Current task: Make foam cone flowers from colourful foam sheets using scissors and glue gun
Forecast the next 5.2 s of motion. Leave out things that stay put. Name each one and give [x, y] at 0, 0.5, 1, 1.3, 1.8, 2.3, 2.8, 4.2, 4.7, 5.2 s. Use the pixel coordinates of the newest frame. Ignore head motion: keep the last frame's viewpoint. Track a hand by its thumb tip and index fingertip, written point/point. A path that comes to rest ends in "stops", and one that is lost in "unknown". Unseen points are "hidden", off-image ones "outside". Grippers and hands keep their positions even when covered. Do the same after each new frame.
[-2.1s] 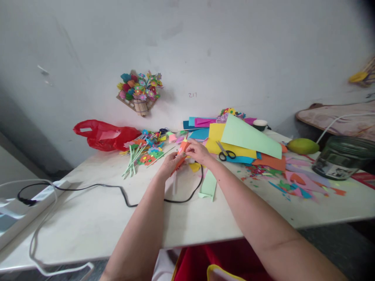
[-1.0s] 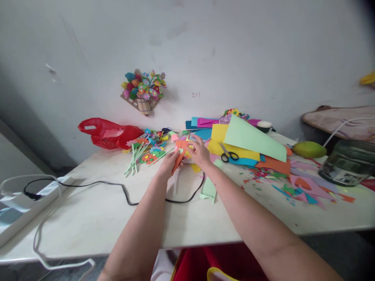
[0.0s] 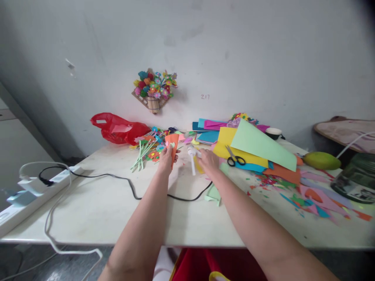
orange foam cone with hearts: [172, 146] [187, 150] [189, 150] [189, 154] [189, 154] [189, 154] [189, 150] stops
white hot glue gun: [192, 153] [206, 141] [200, 143] [197, 145] [195, 145] [195, 145] [199, 143] [202, 143] [199, 144] [203, 142]
left hand: [172, 142]/[174, 148] [187, 149]/[187, 154] [192, 150]/[191, 155] [193, 151]/[192, 157] [193, 152]/[192, 155] [194, 153]/[191, 152] [193, 153]/[185, 145] [193, 151]/[190, 148] [193, 150]/[191, 147] [194, 151]/[190, 153]
right hand: [198, 156]/[198, 153] [197, 148]/[200, 147] [193, 151]/[196, 148] [193, 153]/[194, 151] [194, 153]/[194, 149] [193, 153]/[193, 149] [195, 152]/[195, 150] [195, 150]/[197, 146] [194, 152]/[196, 146] [197, 149]/[199, 146]

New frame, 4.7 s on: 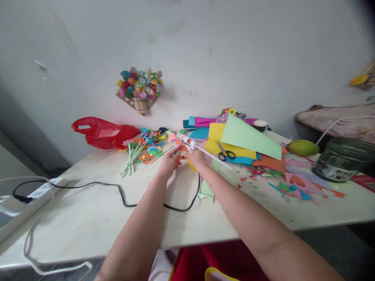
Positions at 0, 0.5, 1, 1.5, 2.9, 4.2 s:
orange foam cone with hearts: [179, 149] [181, 148] [183, 148] [182, 147] [168, 149] [168, 148]
left hand: [182, 149]/[181, 146] [184, 150]/[181, 152] [187, 153]/[182, 154] [186, 154]/[181, 155] [172, 151]/[169, 152] [173, 151]/[170, 152]

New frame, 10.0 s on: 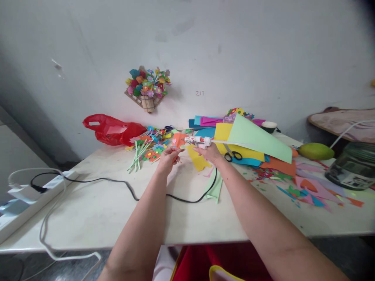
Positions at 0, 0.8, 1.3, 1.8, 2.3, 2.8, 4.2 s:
white hot glue gun: [200, 141] [198, 144] [198, 143] [199, 143] [198, 143] [197, 144] [186, 159]
left hand: [182, 150]/[178, 151] [181, 151]/[178, 153] [181, 152]/[179, 153] [182, 152]/[179, 153] [181, 152]/[178, 153] [181, 152]/[179, 153] [174, 149]/[171, 149]
right hand: [193, 148]/[196, 149] [191, 152]/[195, 149] [194, 152]/[196, 150] [194, 151]/[195, 148] [194, 152]/[195, 148] [194, 152]/[194, 148] [192, 162]/[192, 155]

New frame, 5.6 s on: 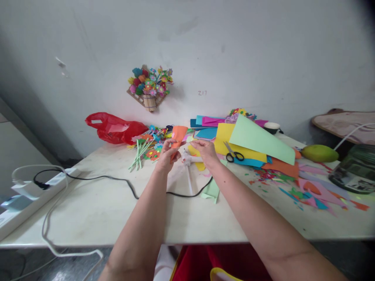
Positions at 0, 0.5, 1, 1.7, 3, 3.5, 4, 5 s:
orange foam cone with hearts: [178, 137] [175, 135] [190, 147] [185, 164] [173, 149] [174, 147] [174, 146] [179, 158]
left hand: [179, 149]/[174, 143] [179, 148]/[171, 137] [190, 157]/[186, 142] [181, 143]/[193, 152] [161, 141]/[172, 141] [164, 140]/[174, 139] [166, 140]/[175, 140] [170, 141]/[182, 146]
right hand: [191, 142]/[190, 142] [195, 138]/[195, 140] [200, 138]/[200, 139] [190, 150]/[190, 151] [185, 151]/[184, 154] [186, 152]/[185, 153] [184, 152]/[184, 153] [184, 153]/[179, 150]

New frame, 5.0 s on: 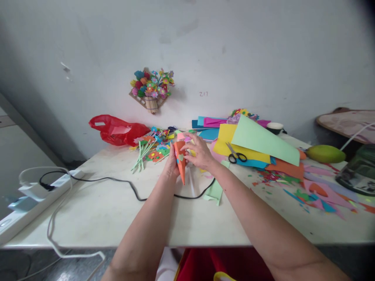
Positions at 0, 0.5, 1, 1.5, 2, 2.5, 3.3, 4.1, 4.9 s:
orange foam cone with hearts: [180, 159] [182, 161] [183, 162] [184, 159] [184, 157] [188, 160] [190, 159] [193, 156] [193, 155]
left hand: [172, 142]/[184, 147] [176, 144]/[187, 150] [178, 145]/[189, 149] [181, 143]/[192, 149] [178, 141]/[188, 152] [183, 143]/[195, 153] [193, 152]/[194, 152] [194, 157]/[193, 158] [195, 160]/[191, 154]
right hand: [186, 154]/[181, 151] [184, 156]/[183, 156] [182, 156]/[183, 158] [182, 153]/[182, 153] [188, 145]/[188, 140] [191, 147]/[193, 148] [195, 144]/[198, 148] [196, 150]/[196, 151] [195, 154]/[196, 156]

